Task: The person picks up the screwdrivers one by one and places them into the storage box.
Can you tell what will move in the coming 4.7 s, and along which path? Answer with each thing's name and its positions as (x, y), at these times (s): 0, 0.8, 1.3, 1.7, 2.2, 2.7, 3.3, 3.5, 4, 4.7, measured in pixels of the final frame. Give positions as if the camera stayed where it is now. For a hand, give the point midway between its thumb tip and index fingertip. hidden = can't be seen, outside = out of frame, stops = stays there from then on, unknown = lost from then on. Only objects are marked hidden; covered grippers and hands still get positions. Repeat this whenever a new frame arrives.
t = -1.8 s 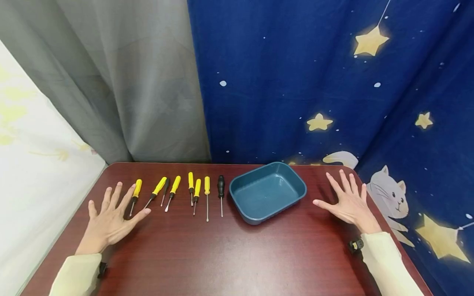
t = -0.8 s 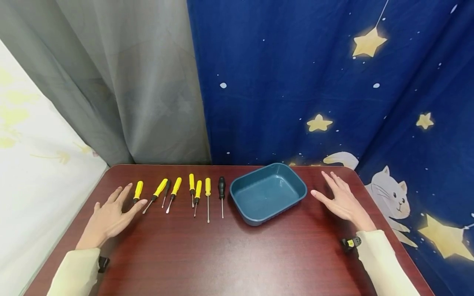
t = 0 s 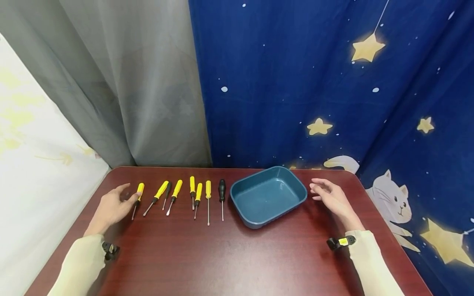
yellow and black screwdriver: (139, 197) (138, 198) (138, 197) (139, 198) (140, 195) (146, 189) (153, 186) (157, 186) (166, 184) (178, 186)
left hand: (129, 189) (133, 193) (133, 195) (132, 195) (133, 193) (142, 187) (149, 183) (153, 182) (161, 181) (174, 181)

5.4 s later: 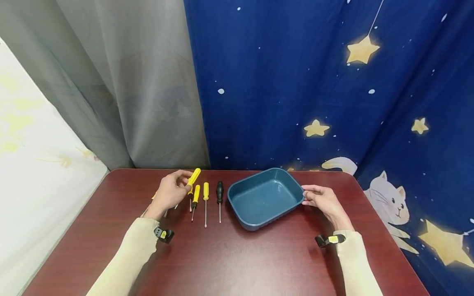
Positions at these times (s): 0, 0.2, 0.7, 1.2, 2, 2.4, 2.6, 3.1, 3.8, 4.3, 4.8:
yellow and black screwdriver: (188, 185) (191, 186) (205, 186) (213, 186) (225, 184) (232, 185) (234, 186) (244, 186) (256, 187) (261, 189) (267, 190)
left hand: (186, 181) (190, 182) (202, 183) (212, 182) (226, 181) (232, 182) (235, 182) (245, 184) (257, 185) (262, 187) (269, 188)

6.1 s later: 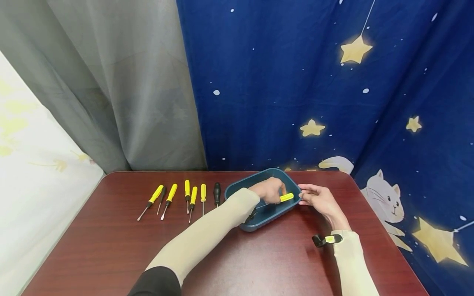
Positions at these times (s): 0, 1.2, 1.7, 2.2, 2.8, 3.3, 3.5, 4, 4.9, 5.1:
left hand: (277, 198) (277, 207) (280, 206) (282, 204) (284, 200) (285, 190) (285, 185) unknown

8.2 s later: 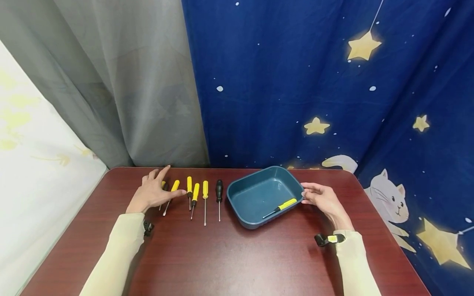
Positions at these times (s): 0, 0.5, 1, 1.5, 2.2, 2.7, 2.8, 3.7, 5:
yellow and black screwdriver: (153, 198) (153, 198) (153, 198) (154, 197) (154, 196) (152, 193) (153, 191) (163, 186) (194, 181)
left hand: (171, 178) (161, 183) (156, 186) (155, 188) (153, 189) (151, 184) (152, 183) (164, 177) (196, 173)

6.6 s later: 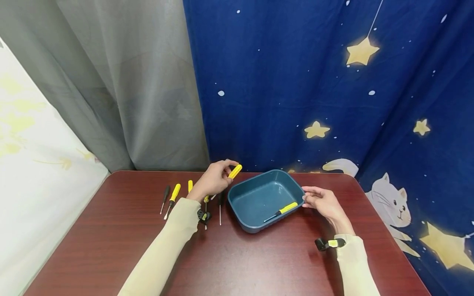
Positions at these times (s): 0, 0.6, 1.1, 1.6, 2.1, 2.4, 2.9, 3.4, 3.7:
yellow and black screwdriver: (227, 180) (241, 183) (253, 186) (261, 189) (266, 191) (268, 192) (273, 196) (277, 200) (278, 204)
left hand: (230, 173) (245, 176) (257, 180) (266, 184) (271, 186) (273, 187) (277, 191) (280, 197) (282, 200)

